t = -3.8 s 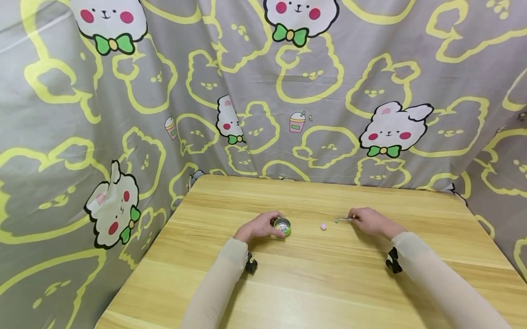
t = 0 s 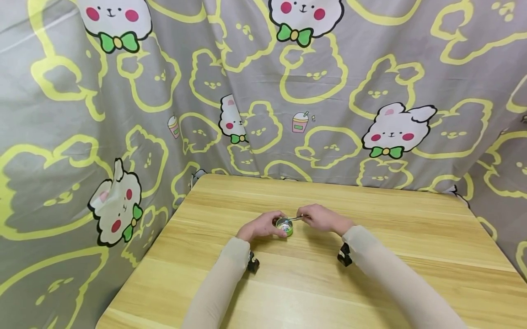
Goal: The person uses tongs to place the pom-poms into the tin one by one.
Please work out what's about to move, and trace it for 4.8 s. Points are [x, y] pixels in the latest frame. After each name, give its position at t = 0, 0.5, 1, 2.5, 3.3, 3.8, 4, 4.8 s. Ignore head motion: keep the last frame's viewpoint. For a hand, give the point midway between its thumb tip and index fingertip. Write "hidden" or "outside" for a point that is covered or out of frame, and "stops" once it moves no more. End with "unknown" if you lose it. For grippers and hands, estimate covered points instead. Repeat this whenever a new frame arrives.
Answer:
metal tongs: [297, 218] [301, 217] [324, 214] [338, 222] [338, 222] [336, 222] stops
right hand: [300, 220] [303, 219] [326, 218] [342, 225] [342, 225] [340, 225] [341, 225] [337, 221]

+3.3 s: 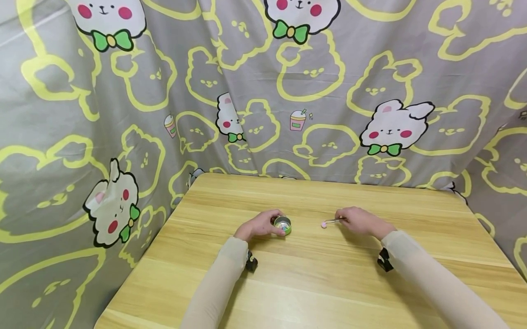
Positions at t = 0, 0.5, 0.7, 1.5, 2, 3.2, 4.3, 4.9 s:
metal tongs: [336, 220] [334, 220] [334, 220] [331, 217] [323, 213] [299, 216] [300, 221] [302, 219]
pink pom-pom: [324, 224] [323, 225] [323, 224] [320, 221] [311, 215] [287, 221] [285, 225] hidden
right hand: [340, 223] [338, 223] [339, 223] [335, 219] [326, 215] [302, 218] [302, 223] [306, 221]

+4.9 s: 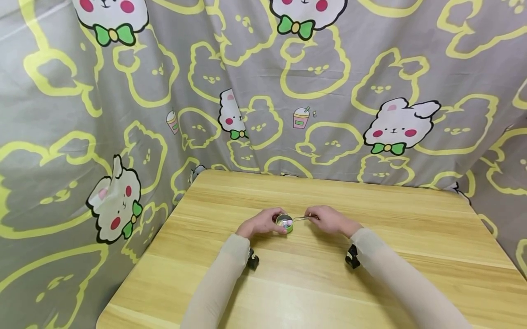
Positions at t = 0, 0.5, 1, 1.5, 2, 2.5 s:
metal tongs: [305, 218] [317, 215] [339, 211] [358, 215] [365, 223] hidden
right hand: [308, 220] [320, 218] [342, 216] [361, 219] [369, 226] unknown

